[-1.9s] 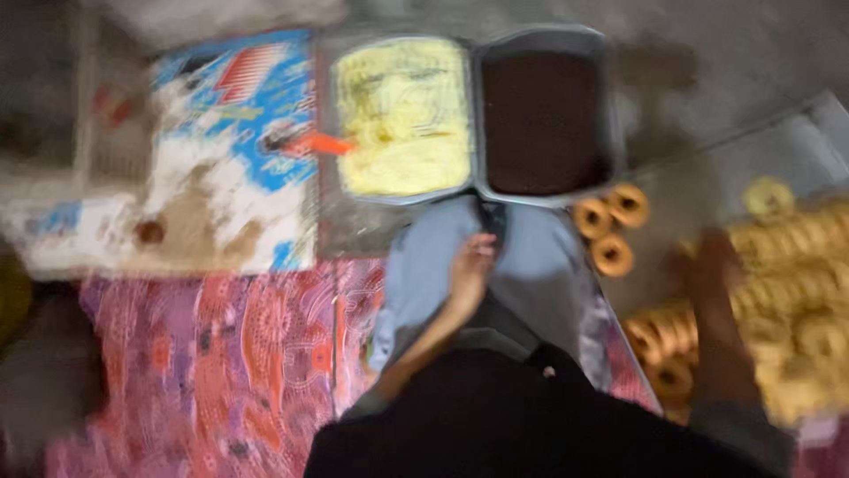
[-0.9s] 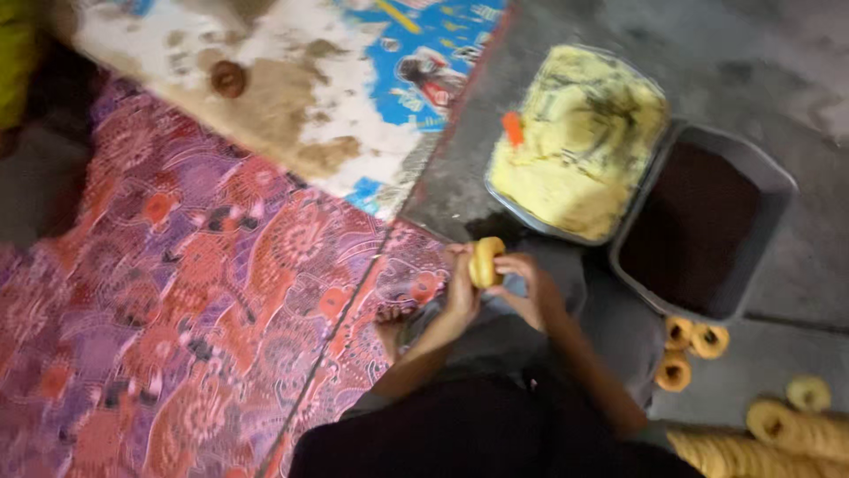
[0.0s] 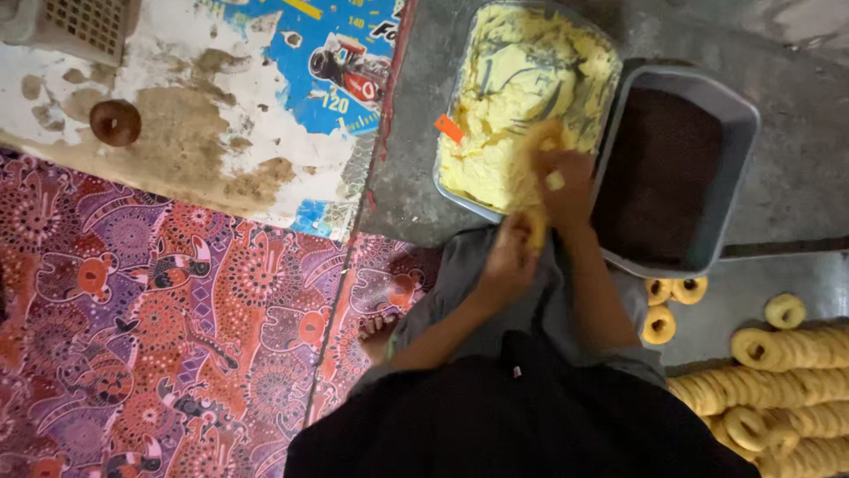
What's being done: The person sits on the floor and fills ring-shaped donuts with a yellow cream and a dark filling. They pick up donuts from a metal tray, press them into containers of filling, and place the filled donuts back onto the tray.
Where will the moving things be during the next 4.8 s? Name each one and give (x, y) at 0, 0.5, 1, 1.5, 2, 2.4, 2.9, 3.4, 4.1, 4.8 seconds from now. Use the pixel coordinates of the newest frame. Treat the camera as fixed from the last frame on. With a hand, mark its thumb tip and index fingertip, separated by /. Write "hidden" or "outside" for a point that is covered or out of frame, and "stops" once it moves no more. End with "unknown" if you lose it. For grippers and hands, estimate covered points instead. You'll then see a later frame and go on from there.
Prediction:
pale ring donut: (529, 228) (458, 228) (455, 228) (456, 224) (558, 205) (643, 160) (659, 168) (723, 212) hidden hidden
golden ring donut: (541, 143) (477, 206) (474, 214) (482, 227) (602, 200) (686, 206) (682, 168) (727, 207) (751, 224) (751, 224)
pale ring donut: hidden hidden hidden hidden hidden hidden hidden hidden (585, 282) (512, 296)
golden ring donut: hidden hidden hidden hidden hidden hidden hidden hidden (633, 315) (525, 278)
left hand: (519, 247)/(512, 223) (439, 225)/(455, 213) (432, 225)/(457, 213) (442, 229)/(458, 216) (544, 202)/(558, 195) (633, 167)/(634, 166) (644, 164)/(646, 166) (608, 177)/(611, 153) (583, 267)/(589, 255) (505, 299)/(509, 271)
right hand: (536, 174)/(543, 164) (486, 242)/(489, 221) (491, 242)/(491, 220) (499, 259)/(499, 243) (598, 225)/(609, 206) (703, 220)/(707, 203) (712, 189)/(719, 176) (752, 220)/(764, 219) (634, 303)/(640, 284) (521, 297)/(537, 262)

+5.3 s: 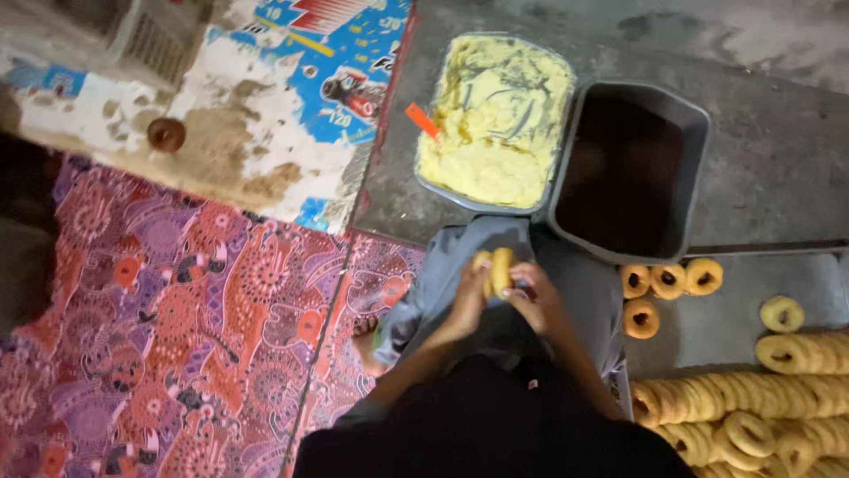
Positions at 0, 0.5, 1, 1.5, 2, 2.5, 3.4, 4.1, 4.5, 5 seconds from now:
pale ring donut: (483, 272) (471, 233) (469, 225) (460, 228) (435, 227) (454, 229) (607, 203) (716, 294) hidden hidden
golden ring donut: (501, 271) (530, 166) (501, 170) (477, 208) (456, 226) (481, 220) (674, 197) (749, 286) (711, 275) (691, 327)
left hand: (484, 264)/(486, 253) (440, 225)/(469, 221) (443, 220)/(465, 211) (437, 219)/(462, 211) (411, 228)/(435, 219) (437, 230)/(454, 219) (591, 193)/(604, 197) (653, 188)/(654, 166) (629, 194)/(633, 184) (628, 228)/(633, 220)
right hand: (504, 291)/(511, 269) (516, 195)/(516, 177) (503, 203)/(500, 183) (498, 244)/(492, 226) (479, 255)/(473, 240) (496, 250)/(494, 229) (659, 224)/(668, 212) (726, 295)/(729, 298) (707, 285)/(726, 288) (789, 305)/(821, 310)

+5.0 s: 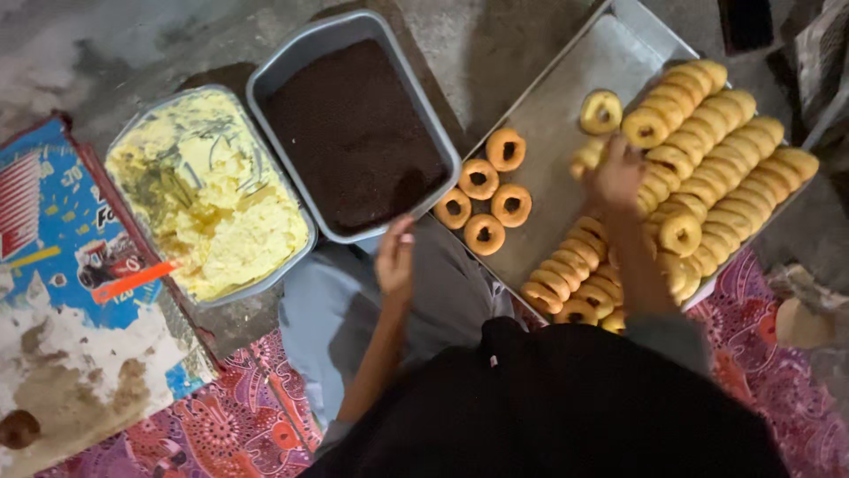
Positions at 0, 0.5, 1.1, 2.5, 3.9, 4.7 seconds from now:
pale ring donut: (584, 163) (386, 322) (332, 374) (307, 351) (374, 228) (527, 100)
golden ring donut: (596, 153) (388, 324) (275, 318) (282, 362) (335, 235) (530, 91)
left hand: (408, 239)/(409, 223) (359, 314)/(383, 288) (299, 385)/(320, 355) (287, 366)/(299, 337) (367, 230)/(377, 217) (337, 203)/(335, 190)
right hand: (582, 155)/(606, 136) (411, 309)/(406, 292) (310, 315)/(295, 310) (323, 365)/(303, 359) (379, 237)/(379, 214) (547, 98)/(553, 98)

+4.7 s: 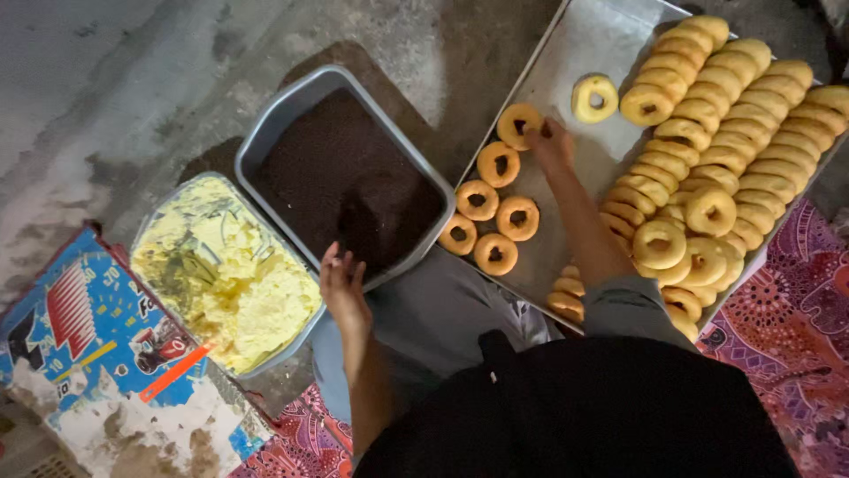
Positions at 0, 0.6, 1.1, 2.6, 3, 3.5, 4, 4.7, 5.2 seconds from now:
golden ring donut: (520, 125) (483, 211) stops
pale yellow ring donut: (594, 97) (622, 127) (608, 184) (566, 250) stops
pale ring donut: hidden hidden (568, 203) (375, 388) (334, 401) (318, 369) (314, 389) (298, 401) (289, 391)
golden ring donut: hidden hidden (566, 182) outside (215, 419) outside outside outside outside
left hand: (334, 264)/(333, 249) (333, 273)/(338, 259) (410, 294)/(422, 281) (353, 388)/(357, 364) (314, 411)/(325, 389) (304, 385)/(307, 364) (294, 407)/(306, 377) (274, 415)/(282, 385) (272, 414)/(281, 379)
right hand: (540, 128)/(548, 126) (620, 120)/(633, 99) (589, 187)/(596, 171) (395, 410)/(379, 394) (316, 341)/(305, 334) (300, 388)/(279, 384) (307, 391)/(284, 389) (323, 424)/(291, 420) (305, 403)/(278, 396)

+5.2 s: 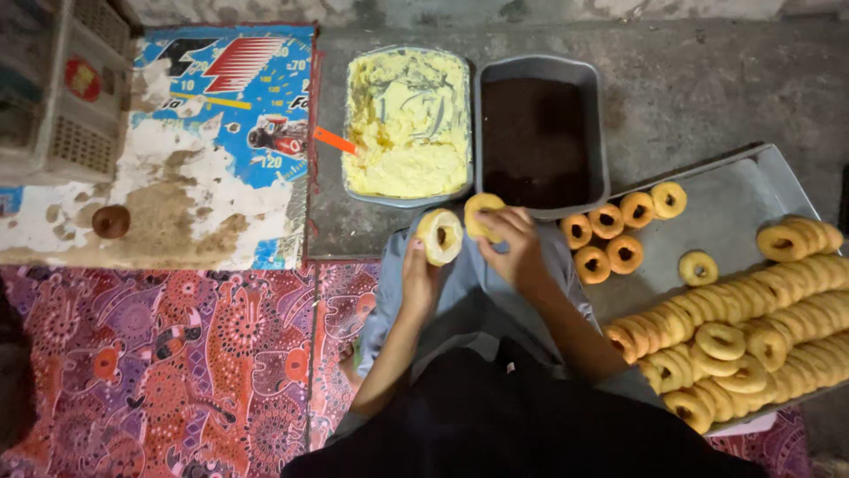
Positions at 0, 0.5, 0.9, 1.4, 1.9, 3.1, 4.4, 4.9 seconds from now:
pale ring donut: (439, 236) (465, 250) (534, 200) (549, 184) (757, 163) hidden hidden hidden
golden ring donut: (486, 216) (508, 216) (573, 217) (563, 168) (759, 163) (705, 223) stops
golden ring donut: hidden hidden hidden hidden hidden (436, 288) (389, 256) (372, 263)
golden brown ring donut: hidden hidden hidden hidden hidden (464, 283) (386, 217) (367, 247)
left hand: (419, 241)/(435, 225) (449, 247)/(463, 240) (535, 206)/(536, 193) (537, 178)/(551, 174) (617, 200)/(623, 206) (416, 278)/(437, 262) (360, 262)/(382, 245) (356, 265)/(374, 246)
right hand: (471, 246)/(471, 221) (525, 221)/(529, 207) (594, 216)/(587, 207) (577, 177)/(594, 162) (768, 162)/(770, 167) (455, 276)/(454, 255) (388, 240)/(382, 221) (377, 260)/(369, 240)

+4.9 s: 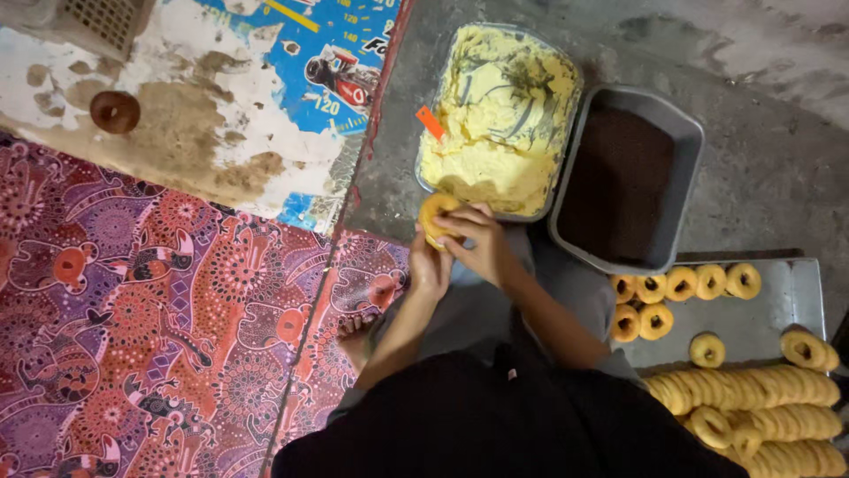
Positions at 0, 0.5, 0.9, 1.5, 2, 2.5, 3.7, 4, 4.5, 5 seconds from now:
golden ring donut: (434, 230) (429, 216) (445, 216) (558, 214) (571, 201) (726, 217) hidden hidden hidden hidden
golden brown ring donut: (442, 215) (461, 207) (496, 179) (607, 223) (626, 198) (743, 220) (778, 274) stops
pale ring donut: hidden hidden hidden hidden hidden hidden (596, 224) (517, 243) (422, 248) (435, 224)
pale ring donut: hidden hidden hidden hidden hidden hidden (610, 251) (539, 250) (485, 155) (448, 204)
left hand: (418, 227)/(439, 212) (412, 221)/(430, 207) (424, 221)/(438, 206) (550, 221)/(551, 217) (559, 197)/(574, 197) (636, 183)/(630, 165) (594, 219)/(602, 213) (505, 227)/(531, 230) (397, 244)/(419, 236) (416, 220)/(433, 210)
right hand: (456, 233)/(454, 211) (458, 238)/(453, 219) (482, 196)/(484, 177) (589, 235)/(601, 222) (618, 219)/(638, 206) (752, 237)/(747, 233) (625, 255)/(643, 240) (546, 253)/(561, 233) (482, 180)/(482, 165) (467, 217)/(465, 199)

